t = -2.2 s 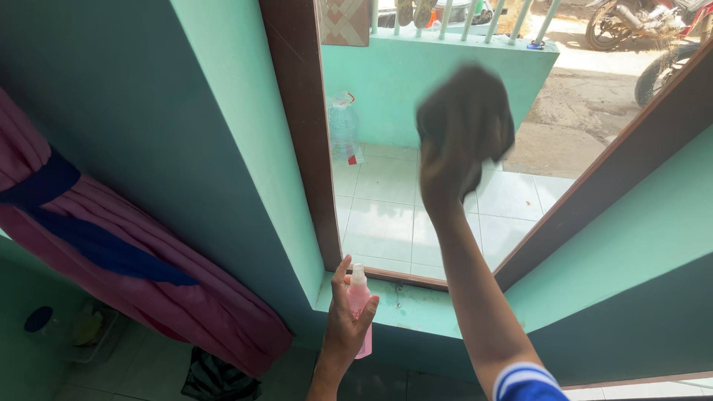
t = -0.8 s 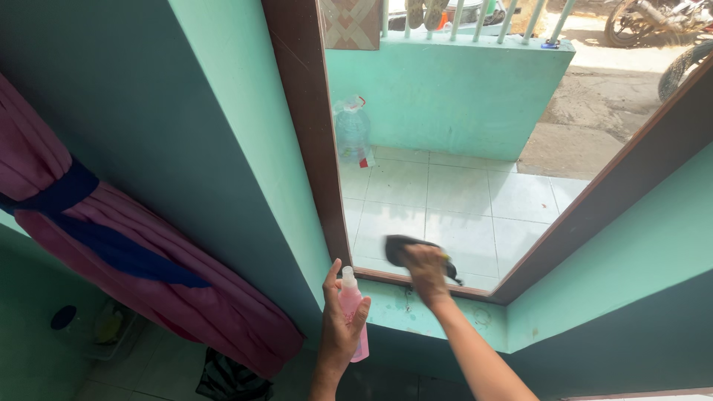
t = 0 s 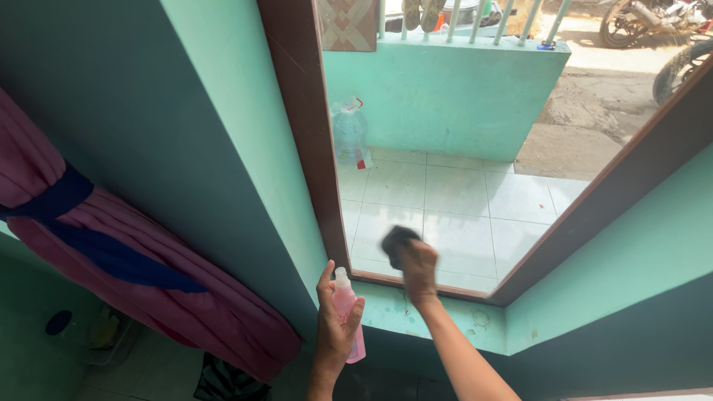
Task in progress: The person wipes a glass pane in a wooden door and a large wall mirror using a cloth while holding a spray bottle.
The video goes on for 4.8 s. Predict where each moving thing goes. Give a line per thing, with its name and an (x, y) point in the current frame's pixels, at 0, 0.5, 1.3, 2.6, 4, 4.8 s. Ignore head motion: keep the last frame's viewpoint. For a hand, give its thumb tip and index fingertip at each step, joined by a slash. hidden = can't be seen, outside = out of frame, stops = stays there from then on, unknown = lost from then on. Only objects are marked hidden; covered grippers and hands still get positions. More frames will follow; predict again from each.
black and yellow cloth: (401, 245) (380, 214) (382, 177) (443, 231) (463, 184) (435, 271)
pink spray bottle: (349, 315) (349, 310) (354, 306) (357, 306) (366, 308) (357, 319)
left hand: (362, 297)/(329, 265) (364, 293)/(332, 260) (368, 288)/(336, 255) (373, 288)/(342, 255) (382, 291)/(351, 256) (373, 302)/(341, 267)
right hand: (400, 258)/(401, 245) (381, 233)/(379, 214) (376, 199)/(379, 179) (435, 240)/(448, 225) (448, 198)/(460, 178) (441, 267)/(455, 275)

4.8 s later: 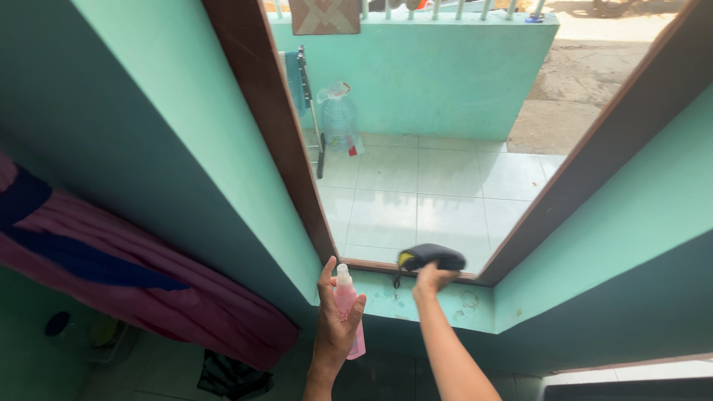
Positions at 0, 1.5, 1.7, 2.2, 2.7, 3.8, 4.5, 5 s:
black and yellow cloth: (431, 258) (363, 197) (352, 226) (414, 275) (478, 251) (419, 248) (426, 225) (432, 183)
pink spray bottle: (349, 312) (337, 305) (330, 308) (326, 310) (348, 306) (343, 313) (340, 313) (336, 311)
left hand: (364, 294)/(331, 260) (351, 287)/(319, 255) (343, 290)/(312, 259) (337, 291)/(304, 262) (363, 288)/(330, 255) (357, 295)/(322, 262) (354, 295)/(320, 260) (351, 292)/(318, 256)
right hand: (437, 254)/(452, 262) (351, 219)/(356, 194) (335, 246)/(335, 218) (417, 276)/(413, 272) (482, 249)/(505, 247) (435, 241)/(433, 238) (426, 234)/(436, 218) (414, 196)/(439, 176)

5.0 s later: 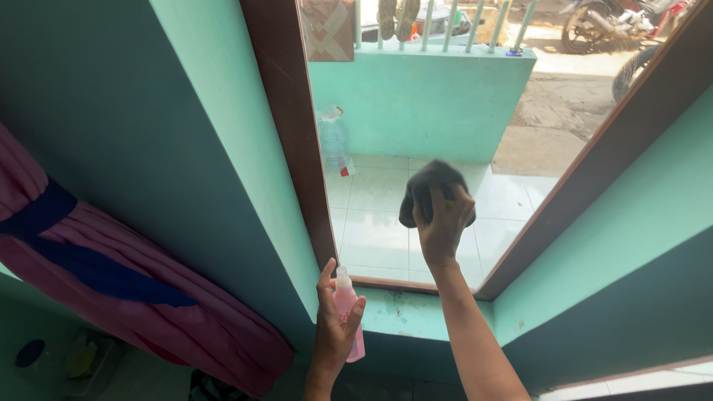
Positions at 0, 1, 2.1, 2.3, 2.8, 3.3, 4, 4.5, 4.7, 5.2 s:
black and yellow cloth: (436, 193) (455, 178) (421, 189) (374, 174) (450, 166) (384, 221) (392, 246) (358, 259) (367, 282) (396, 297)
pink spray bottle: (349, 314) (359, 305) (315, 287) (313, 284) (304, 288) (306, 291) (316, 297) (316, 302) (312, 303) (304, 296)
left hand: (363, 296)/(330, 262) (375, 289)/(343, 252) (333, 275)/(312, 236) (332, 276)/(312, 233) (324, 281)/(311, 239) (322, 287)/(316, 244) (331, 296)/(331, 251) (333, 301)/(330, 256) (326, 304)/(324, 258) (323, 293)/(316, 249)
right hand: (419, 205)/(442, 185) (442, 186)/(467, 169) (417, 193)/(440, 178) (380, 181)/(396, 160) (452, 164)/(490, 155) (377, 228)/(384, 210) (390, 251)/(407, 240) (351, 289)/(357, 272) (365, 285)/(342, 281) (413, 288)/(404, 279)

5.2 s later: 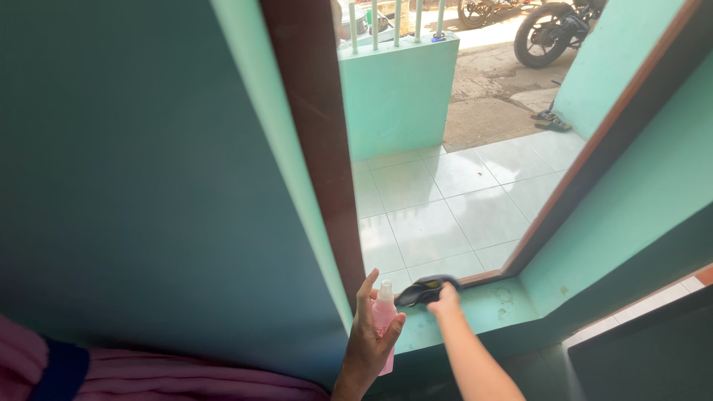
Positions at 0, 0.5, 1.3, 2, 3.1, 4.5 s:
black and yellow cloth: (428, 291) (498, 214) (441, 237) (429, 224) (487, 145) (411, 257)
pink spray bottle: (384, 324) (411, 318) (439, 315) (439, 314) (415, 315) (403, 317)
left hand: (404, 313)/(374, 272) (431, 305)/(394, 266) (459, 298)/(413, 264) (458, 297)/(414, 262) (438, 304)/(397, 263) (424, 307)/(384, 265)
right hand: (441, 276)/(430, 271) (504, 202)/(527, 197) (434, 251)/(424, 242) (427, 239)/(423, 216) (465, 158)/(490, 129) (399, 279)/(392, 266)

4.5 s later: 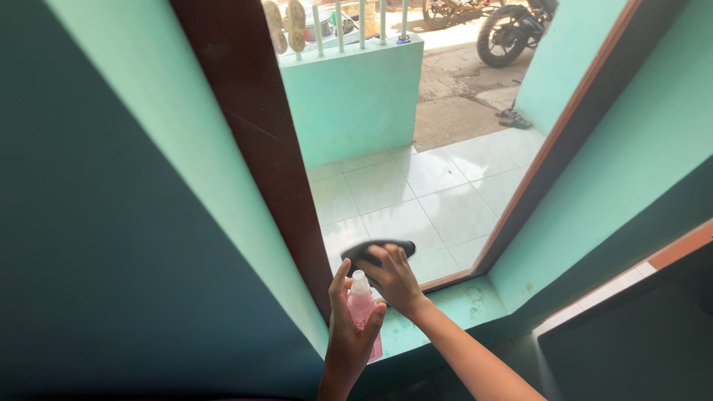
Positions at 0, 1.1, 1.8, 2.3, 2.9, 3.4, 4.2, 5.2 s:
black and yellow cloth: (377, 252) (482, 151) (478, 145) (452, 194) (443, 253) (459, 239) (448, 236) (404, 179)
pink spray bottle: (363, 314) (379, 309) (411, 298) (421, 290) (427, 286) (423, 281) (414, 285) (385, 296)
left hand: (384, 303)/(345, 262) (400, 297)/(359, 259) (433, 286)/(389, 248) (440, 277)/(398, 240) (445, 274)/(405, 239) (441, 268)/(399, 238) (429, 269)/(385, 244) (399, 279)/(355, 255)
right hand: (366, 275)/(358, 262) (463, 157)/(487, 135) (448, 161)/(467, 133) (439, 208)/(452, 188) (435, 256)/(456, 240) (468, 233)/(490, 227) (436, 244)/(448, 225) (383, 195)/(398, 170)

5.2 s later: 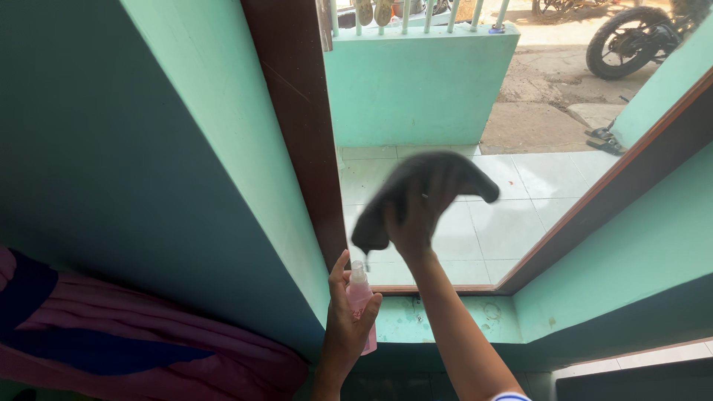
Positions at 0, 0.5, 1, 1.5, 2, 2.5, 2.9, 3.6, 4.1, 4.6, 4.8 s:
black and yellow cloth: (421, 189) (384, 254) (477, 255) (451, 297) (467, 279) (378, 280) (431, 262) (459, 270) (425, 234) (415, 290) (433, 275)
pink spray bottle: (361, 306) (359, 310) (371, 313) (385, 312) (381, 305) (356, 308) (363, 306) (372, 314) (372, 314) (366, 316) (363, 318)
left hand: (380, 293)/(344, 255) (379, 297)/(344, 257) (391, 302)/(360, 259) (407, 301)/(377, 258) (401, 294)/(374, 255) (373, 295)/(343, 261) (379, 294)/(349, 259) (391, 300)/(358, 265) (390, 301)/(355, 265) (382, 302)/(348, 268) (379, 303)/(344, 270)
right hand: (395, 200)/(417, 178) (377, 278)/(364, 257) (476, 253)/(500, 242) (467, 283)/(460, 279) (498, 277)/(493, 274) (385, 266)/(372, 260) (446, 252)/(434, 245) (463, 261)/(451, 250) (399, 245)/(409, 228) (417, 301)/(407, 291) (435, 286)/(418, 274)

